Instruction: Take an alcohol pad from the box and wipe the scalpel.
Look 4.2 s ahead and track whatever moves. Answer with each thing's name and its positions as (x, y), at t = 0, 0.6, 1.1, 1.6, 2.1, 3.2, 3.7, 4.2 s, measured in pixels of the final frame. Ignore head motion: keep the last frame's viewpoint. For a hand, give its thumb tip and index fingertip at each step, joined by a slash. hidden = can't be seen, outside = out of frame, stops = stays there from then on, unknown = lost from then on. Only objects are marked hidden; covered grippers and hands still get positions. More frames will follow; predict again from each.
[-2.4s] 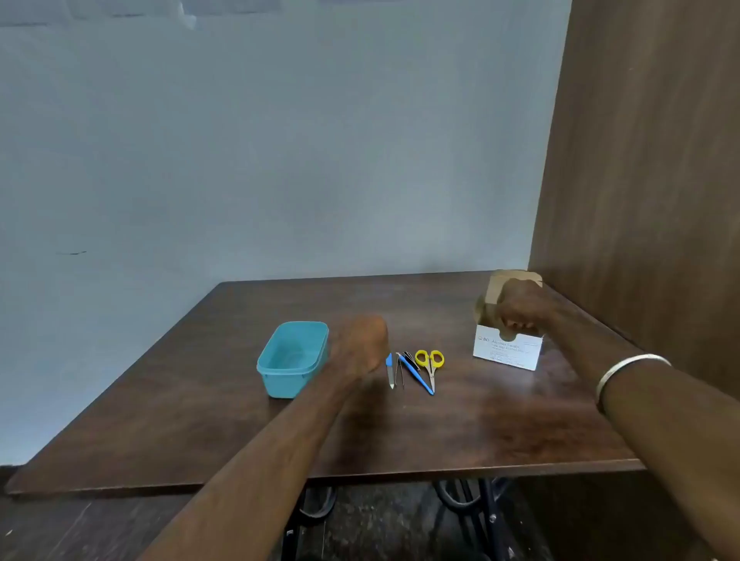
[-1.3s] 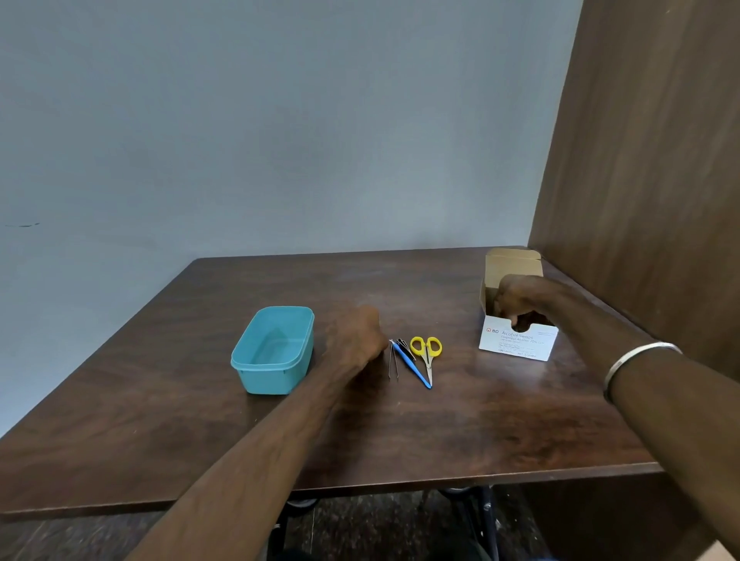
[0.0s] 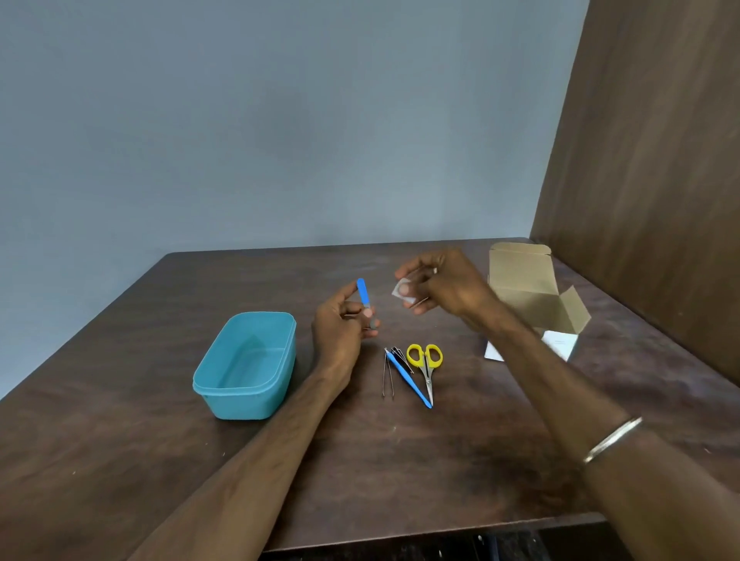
scalpel with short blue handle: (365, 302) (382, 302) (382, 303) (378, 304) (377, 305) (383, 308) stops
small white alcohol pad: (404, 291) (384, 297) (385, 293) (383, 296) (383, 299) (393, 282) (385, 299) (396, 281)
left hand: (366, 313)/(355, 284) (385, 302)/(383, 286) (380, 307)/(382, 293) (374, 307)/(377, 295) (370, 309)/(380, 295) (374, 308)/(388, 301) (375, 308)/(389, 304) (373, 309)/(383, 292)
right hand: (404, 292)/(401, 283) (380, 293)/(388, 274) (384, 290)/(385, 285) (383, 292)/(386, 288) (381, 298)/(384, 285) (393, 281)/(389, 280) (383, 297)/(386, 281) (397, 279)/(392, 285)

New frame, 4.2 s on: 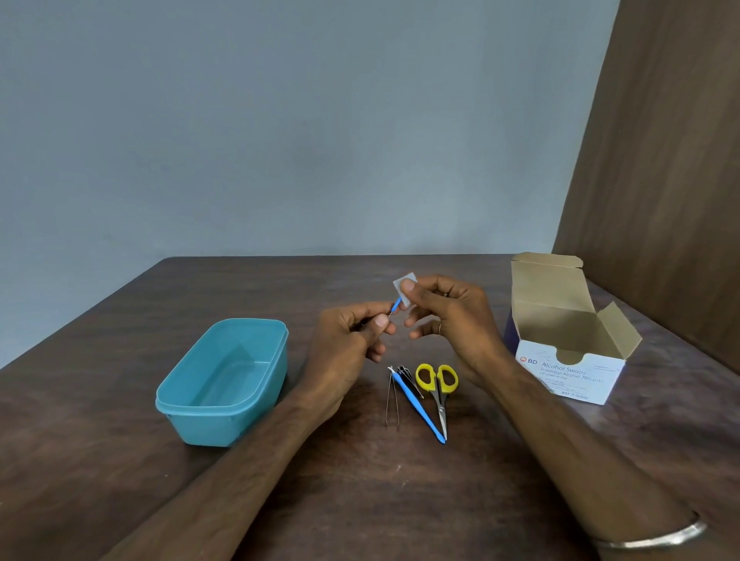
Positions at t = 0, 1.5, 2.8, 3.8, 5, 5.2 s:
scalpel with short blue handle: (391, 313) (387, 314) (373, 311) (382, 312) (389, 311) (380, 312)
small white alcohol pad: (406, 288) (409, 288) (382, 334) (400, 287) (412, 281) (414, 279)
left hand: (379, 320)/(391, 301) (375, 314)/(391, 290) (373, 298)/(381, 302) (381, 306)/(393, 310) (385, 312)/(388, 303) (375, 313)/(376, 300)
right hand: (407, 285)/(401, 293) (407, 287)/(395, 292) (381, 335)/(377, 321) (417, 299)/(395, 288) (414, 284)/(406, 280) (418, 282)/(414, 277)

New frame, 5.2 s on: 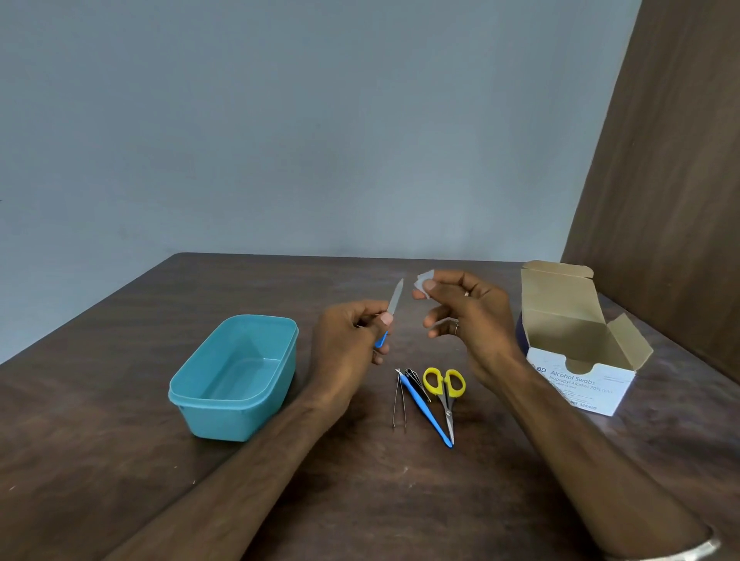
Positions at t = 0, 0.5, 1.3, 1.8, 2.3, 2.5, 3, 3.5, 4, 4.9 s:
scalpel with short blue handle: (390, 315) (395, 314) (405, 319) (409, 322) (392, 310) (397, 314) (398, 319) (401, 319) (405, 320) (396, 312)
small white alcohol pad: (424, 282) (399, 307) (420, 287) (421, 289) (400, 308) (402, 304) (408, 301) (412, 298) (423, 287) (425, 280)
left hand: (384, 315)/(386, 302) (386, 320)/(396, 304) (394, 328)/(402, 311) (401, 324)/(406, 314) (383, 315)/(392, 306) (388, 320)/(396, 309) (388, 325)/(396, 310) (389, 325)/(398, 312) (392, 326)/(399, 311) (392, 314)/(395, 293)
right hand: (429, 286)/(424, 280) (402, 307)/(401, 301) (423, 289)/(422, 283) (424, 290)/(423, 284) (406, 309)/(404, 301) (407, 306)/(406, 299) (412, 302)/(411, 294) (416, 299)/(414, 291) (426, 291)/(425, 283) (427, 285)/(425, 276)

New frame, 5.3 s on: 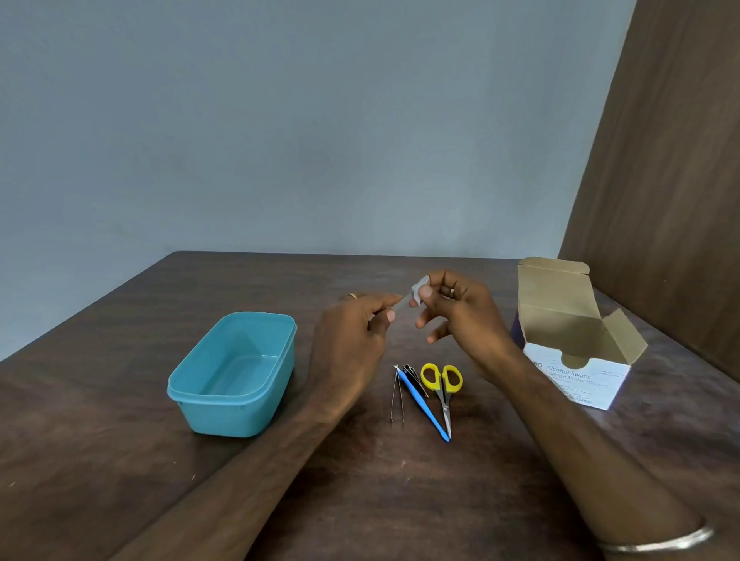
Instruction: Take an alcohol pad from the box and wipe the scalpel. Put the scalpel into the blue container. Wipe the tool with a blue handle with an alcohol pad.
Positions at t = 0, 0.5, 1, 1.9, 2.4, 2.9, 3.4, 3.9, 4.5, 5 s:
scalpel with short blue handle: (398, 307) (399, 312) (401, 313) (401, 316) (386, 316) (262, 343) hidden hidden hidden hidden
small white alcohol pad: (420, 288) (422, 289) (422, 289) (426, 295) (416, 310) (411, 316) (411, 315) (416, 313) (417, 312) (419, 307)
long blue-handled tool: (422, 404) (422, 404) (422, 404) (422, 404) (422, 404) (422, 404) (422, 404) (422, 404) (424, 408) (434, 369)
left hand: (392, 309)/(395, 289) (398, 316)/(400, 293) (399, 318)/(399, 293) (399, 317)/(401, 319) (384, 310)/(385, 305) (263, 331)/(258, 338) (263, 353)/(254, 362) (333, 317)/(320, 288) (425, 407)/(444, 396) (439, 365)/(453, 365)
right hand: (424, 289)/(415, 293) (425, 288)/(418, 291) (423, 288)/(416, 291) (428, 289)/(430, 294) (415, 306)/(421, 303) (412, 313)/(412, 310) (415, 314)/(413, 309) (417, 312)/(416, 305) (419, 309)/(420, 304) (420, 306)/(418, 294)

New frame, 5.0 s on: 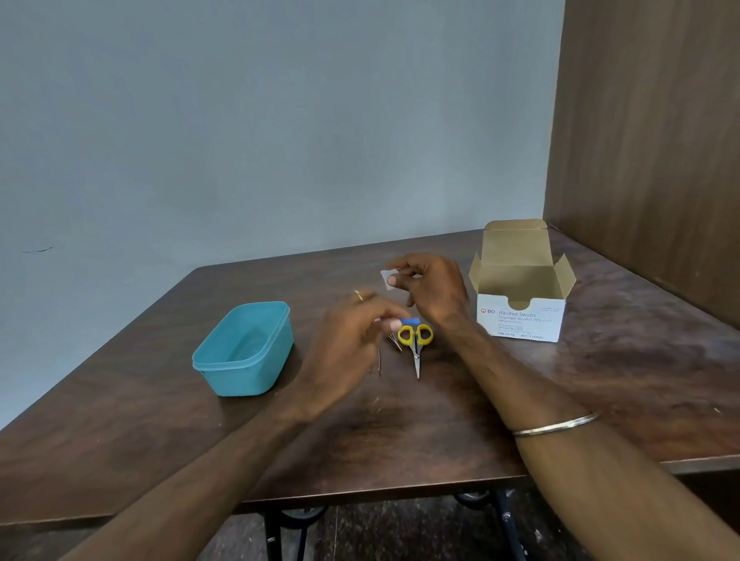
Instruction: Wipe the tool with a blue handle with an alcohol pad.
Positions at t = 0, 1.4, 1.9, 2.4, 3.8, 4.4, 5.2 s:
small white alcohol pad: (390, 279) (367, 294) (373, 300) (376, 299) (377, 277) (369, 295) (377, 272)
long blue-handled tool: (393, 323) (348, 273) (354, 274) (353, 275) (348, 271) (357, 268) (382, 254)
left hand: (396, 318)/(406, 317) (335, 273)/(339, 266) (342, 269)/(346, 261) (339, 269)/(343, 263) (338, 264)/(338, 260) (354, 265)/(354, 260) (378, 287)/(373, 276)
right hand: (390, 278)/(388, 268) (372, 294)/(368, 289) (375, 297)/(374, 297) (378, 297)/(376, 298) (379, 278)/(378, 276) (366, 291)/(368, 291) (380, 268)/(379, 275)

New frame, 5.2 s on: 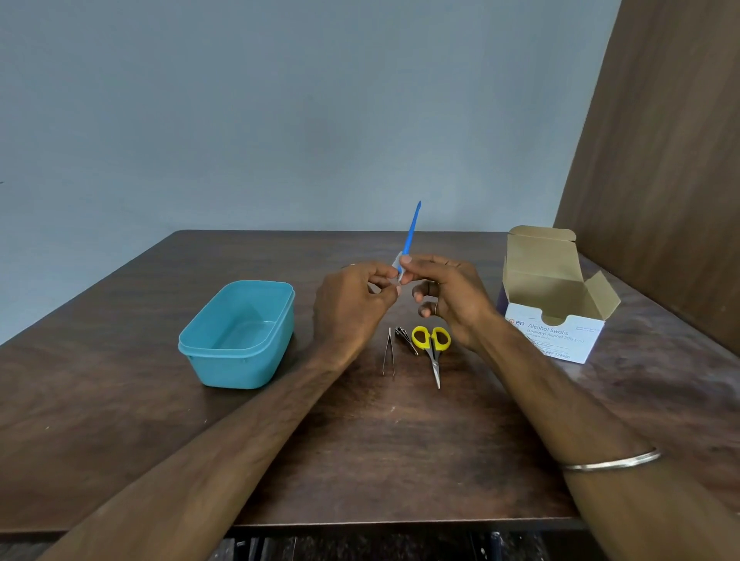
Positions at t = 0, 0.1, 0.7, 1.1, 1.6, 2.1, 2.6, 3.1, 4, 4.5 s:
small white alcohol pad: (399, 265) (398, 265) (396, 267) (393, 267) (399, 260) (402, 258) (421, 246) (402, 253) (383, 275) (379, 272)
long blue-handled tool: (407, 245) (406, 244) (408, 247) (403, 250) (404, 259) (408, 258) (416, 266) (381, 240) (384, 280) (385, 281)
left hand: (399, 281)/(395, 268) (400, 280)/(396, 268) (398, 273)/(393, 272) (392, 277)/(395, 292) (392, 291)/(403, 303) (408, 283)/(402, 281) (402, 288)/(406, 290) (357, 230)/(360, 238) (380, 252)/(380, 270) (373, 253)/(378, 255)
right hand: (404, 260)/(399, 268) (403, 261)/(398, 267) (398, 263)/(395, 273) (397, 261)/(394, 276) (404, 249)/(401, 264) (406, 251)/(399, 259) (427, 239)/(414, 250) (410, 251)/(405, 255) (377, 278)/(376, 270) (376, 273)/(374, 280)

